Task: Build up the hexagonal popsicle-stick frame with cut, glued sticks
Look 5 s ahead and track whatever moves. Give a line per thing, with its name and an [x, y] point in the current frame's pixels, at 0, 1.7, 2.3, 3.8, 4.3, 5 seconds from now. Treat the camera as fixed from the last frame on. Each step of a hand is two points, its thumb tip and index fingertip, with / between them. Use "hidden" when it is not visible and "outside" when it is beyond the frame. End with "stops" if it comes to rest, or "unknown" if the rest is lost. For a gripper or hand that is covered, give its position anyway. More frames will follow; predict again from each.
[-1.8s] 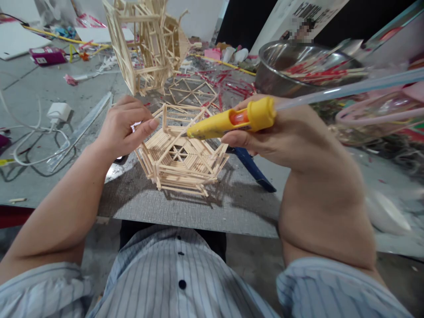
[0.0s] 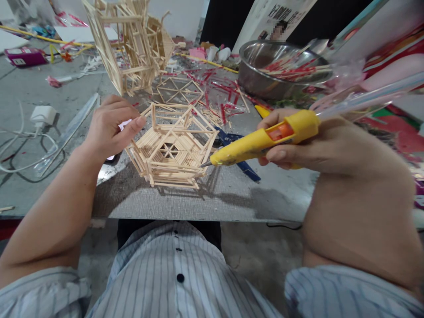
yellow hot glue gun: [272, 140] [277, 128] [248, 136] [220, 177] [203, 178] [204, 178]
hexagonal wooden stick frame: [172, 149] [171, 149] [171, 149] [188, 135] stops
left hand: [143, 122]/[142, 127] [118, 95]/[125, 104] [123, 99]/[134, 118] [160, 134]/[157, 144] stops
right hand: [260, 159]/[254, 139] [313, 119]/[263, 127] [270, 107]/[239, 133] [197, 196]/[204, 175] [185, 191]/[197, 172] [185, 191]/[199, 172]

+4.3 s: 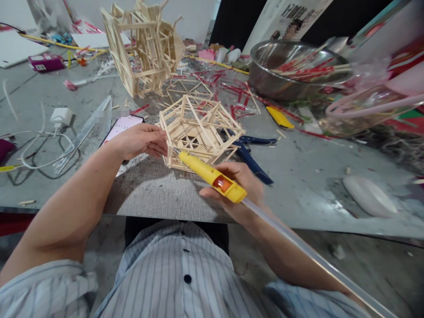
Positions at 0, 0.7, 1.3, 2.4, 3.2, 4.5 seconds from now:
yellow hot glue gun: [215, 178] [216, 178] [215, 172] hidden [292, 144] [278, 105]
left hand: [172, 134]/[170, 144] [171, 135]/[168, 145] [172, 137]/[167, 144] [169, 140]/[166, 145] [165, 155]/[167, 157] [157, 133]/[158, 134]

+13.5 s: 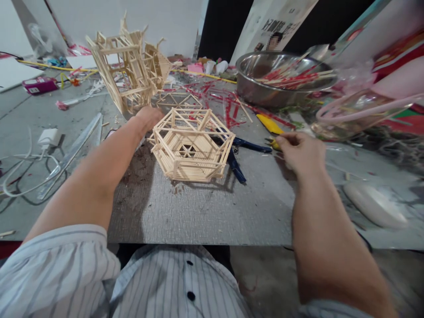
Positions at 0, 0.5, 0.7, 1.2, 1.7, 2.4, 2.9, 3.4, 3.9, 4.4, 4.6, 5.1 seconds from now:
small bunch of wooden sticks: hidden hidden [145, 91] [170, 83] [172, 88] [191, 117] [140, 89] [167, 108] [183, 131] [192, 131] stops
single thin wooden stick: hidden hidden hidden [197, 109] [198, 116] [215, 114] [221, 109] [193, 138] [197, 141] [197, 136] stops
left hand: [165, 121]/[164, 125] [160, 124]/[156, 123] [148, 109]/[144, 111] [176, 118]/[182, 116] [182, 118]/[170, 129] [195, 141]/[184, 145] [149, 100]/[135, 108] [170, 126]/[161, 133] [192, 151]/[171, 150] [183, 145]/[172, 149] stops
right hand: [278, 141]/[278, 139] [263, 142]/[260, 139] [249, 145]/[246, 143] [242, 123]/[234, 118] [204, 127]/[204, 125] [197, 118]/[206, 122] [218, 112]/[238, 71] [190, 145]/[190, 139] [189, 148]/[177, 142] [217, 118]/[212, 117] [222, 116]/[218, 116] [203, 136]/[201, 138]

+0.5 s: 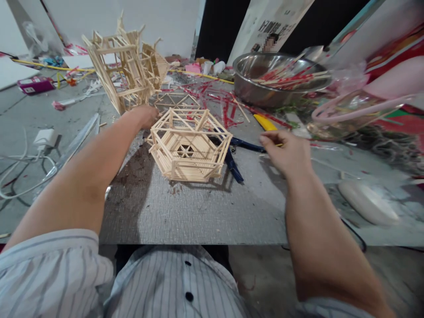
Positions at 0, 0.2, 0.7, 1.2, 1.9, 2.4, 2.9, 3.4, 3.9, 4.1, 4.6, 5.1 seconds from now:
small bunch of wooden sticks: hidden [143, 91] [168, 83] [169, 88] [188, 118] [137, 89] [165, 108] [181, 131] [189, 132] stops
single thin wooden stick: hidden hidden [194, 109] [196, 116] [212, 114] [219, 110] [190, 139] [194, 141] [195, 136] [195, 136] [196, 135] [194, 138]
left hand: [158, 124]/[154, 123] [146, 109]/[142, 111] [174, 118]/[179, 116] [180, 119]/[168, 129] [193, 141]/[182, 145] [146, 101]/[133, 108] [167, 127]/[159, 134] [190, 151]/[169, 150] [181, 146]/[170, 150] stops
right hand: [260, 142]/[257, 139] [247, 145]/[244, 143] [239, 123]/[232, 118] [202, 127]/[202, 126] [195, 118]/[204, 123] [216, 112]/[234, 71] [188, 145]/[187, 140] [187, 148]/[175, 143] [214, 118]/[210, 117] [219, 116]/[216, 116] [201, 136]/[199, 138] [199, 140]/[195, 144]

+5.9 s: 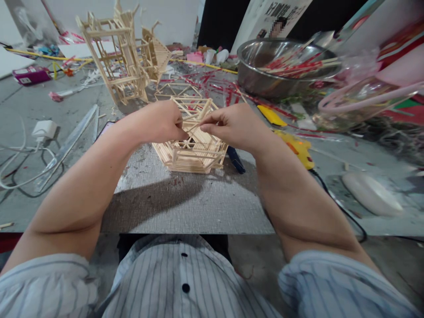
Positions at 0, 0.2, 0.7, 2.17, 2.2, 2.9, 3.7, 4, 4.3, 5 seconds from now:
hexagonal wooden stick frame: [190, 139] [190, 139] [190, 139] [190, 139] [190, 139] [188, 133] [185, 135] [184, 135] [182, 128] [181, 124]
small bunch of wooden sticks: [188, 120] [187, 119] [189, 121] [179, 105] [175, 102] [253, 201] [220, 187] [217, 176] [213, 174] [208, 164]
left hand: [185, 139]/[173, 140] [182, 135]/[171, 139] [182, 139]/[174, 139] [177, 123]/[164, 131] [176, 119]/[162, 129] [222, 210]/[217, 211] [207, 198]/[202, 199] [205, 188]/[199, 190] [203, 184]/[199, 187] [201, 175]/[198, 180]
right hand: [200, 129]/[197, 131] [202, 127]/[199, 129] [201, 128]/[198, 130] [214, 119]/[210, 120] [217, 117]/[214, 118] [213, 162]/[208, 154] [204, 162]/[199, 144] [205, 161]/[199, 141] [207, 151]/[203, 133] [204, 147]/[204, 126]

